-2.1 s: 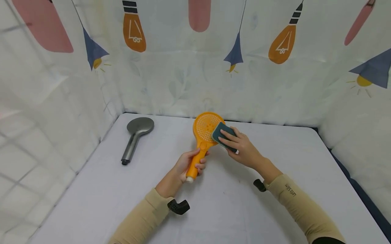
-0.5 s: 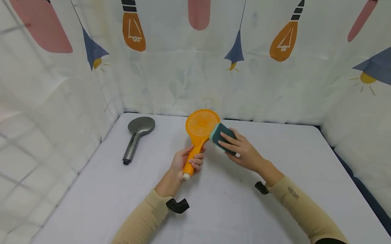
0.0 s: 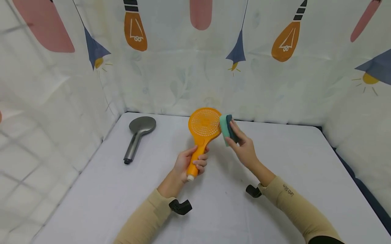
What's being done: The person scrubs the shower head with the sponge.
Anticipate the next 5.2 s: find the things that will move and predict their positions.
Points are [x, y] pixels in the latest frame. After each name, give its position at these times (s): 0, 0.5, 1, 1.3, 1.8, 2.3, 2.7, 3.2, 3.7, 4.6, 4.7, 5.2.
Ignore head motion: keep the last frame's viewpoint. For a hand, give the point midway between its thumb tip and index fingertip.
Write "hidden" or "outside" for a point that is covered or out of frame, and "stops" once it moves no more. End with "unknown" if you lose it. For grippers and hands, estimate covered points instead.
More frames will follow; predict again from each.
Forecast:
orange shower head: [203, 135] [209, 139] [211, 143] [213, 143] [212, 142] [211, 142] [206, 140] [206, 139] [204, 138] [197, 129] [195, 128] [193, 130]
green two-layer sponge: [229, 129] [232, 118] [212, 121] [215, 119] [227, 119] [226, 119] [219, 126] [224, 125] [221, 129] [233, 127] [234, 128] [228, 133]
left hand: [197, 148] [200, 154] [203, 158] [205, 159] [204, 159] [203, 158] [198, 155] [199, 154] [198, 152] [197, 140] [199, 140] [201, 137]
right hand: [223, 131] [227, 113] [203, 129] [204, 131] [214, 127] [214, 129] [210, 137] [216, 134] [214, 138] [227, 134] [228, 134] [223, 140]

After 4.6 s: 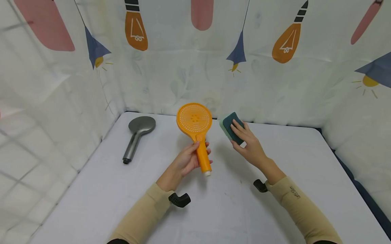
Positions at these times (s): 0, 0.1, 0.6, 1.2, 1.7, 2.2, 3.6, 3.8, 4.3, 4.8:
orange shower head: [197, 129] [195, 129] [193, 130] [189, 128] [188, 125] [190, 127] [188, 125] [180, 124] [183, 127] [182, 126]
green two-layer sponge: [233, 128] [234, 129] [228, 133] [213, 140] [217, 140] [215, 141] [210, 138] [210, 141] [208, 141] [206, 146]
left hand: [197, 140] [198, 140] [201, 138] [190, 129] [188, 127] [190, 128] [184, 126] [178, 125] [181, 128] [180, 128]
right hand: [227, 135] [228, 135] [223, 140] [208, 149] [213, 149] [209, 149] [204, 148] [204, 150] [203, 154] [201, 158]

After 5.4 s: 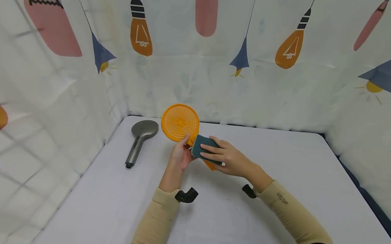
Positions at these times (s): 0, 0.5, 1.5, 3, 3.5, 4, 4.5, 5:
orange shower head: [185, 131] [186, 131] [188, 130] [194, 137] [197, 139] [195, 139] [192, 136] [196, 138]
green two-layer sponge: [207, 149] [208, 150] [208, 150] [214, 169] [215, 172] [217, 173] [218, 175] [213, 175]
left hand: [183, 133] [183, 133] [186, 133] [191, 139] [195, 142] [194, 141] [190, 137] [193, 139]
right hand: [202, 163] [202, 162] [204, 163] [208, 179] [209, 182] [211, 183] [212, 186] [207, 185]

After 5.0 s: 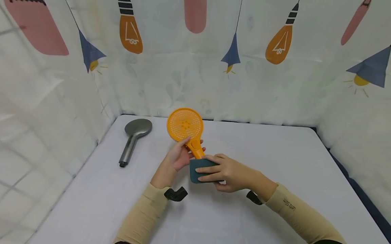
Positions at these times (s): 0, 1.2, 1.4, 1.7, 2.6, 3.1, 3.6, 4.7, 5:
green two-layer sponge: [206, 171] [210, 162] [206, 151] [212, 163] [208, 163] [209, 165] [211, 160] [220, 161] [227, 157]
right hand: [200, 182] [204, 173] [201, 167] [205, 174] [202, 172] [203, 175] [205, 170] [216, 170] [223, 166]

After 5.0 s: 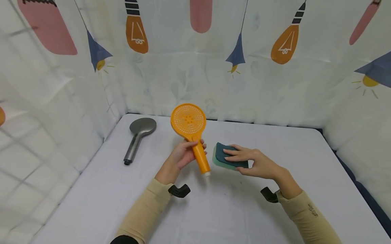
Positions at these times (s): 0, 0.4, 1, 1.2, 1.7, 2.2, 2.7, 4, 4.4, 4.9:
orange shower head: [192, 131] [191, 129] [196, 129] [197, 130] [195, 131] [198, 131] [201, 132] [199, 134] [191, 134] [194, 132]
green two-layer sponge: [230, 157] [233, 157] [232, 157] [232, 156] [232, 154] [224, 157] [217, 152] [214, 149] [208, 164] [211, 162]
left hand: [192, 137] [191, 132] [188, 129] [192, 131] [194, 133] [190, 131] [191, 132] [187, 133] [180, 132] [183, 129]
right hand: [226, 166] [228, 166] [229, 166] [228, 166] [228, 164] [219, 170] [213, 167] [209, 164] [203, 173] [206, 173]

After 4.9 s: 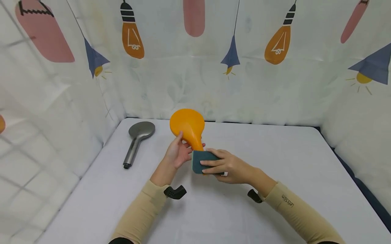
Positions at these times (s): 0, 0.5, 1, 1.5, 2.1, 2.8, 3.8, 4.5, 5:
orange shower head: [191, 134] [194, 133] [195, 134] [197, 136] [193, 136] [188, 135] [182, 136] [189, 135] [194, 138]
green two-layer sponge: [208, 163] [206, 160] [207, 160] [208, 163] [216, 154] [219, 158] [220, 153] [213, 161] [211, 170]
left hand: [180, 131] [185, 132] [187, 135] [186, 136] [185, 135] [181, 134] [173, 135] [180, 135] [186, 138]
right hand: [203, 174] [204, 172] [205, 173] [207, 175] [211, 168] [214, 158] [213, 167] [208, 173] [208, 178]

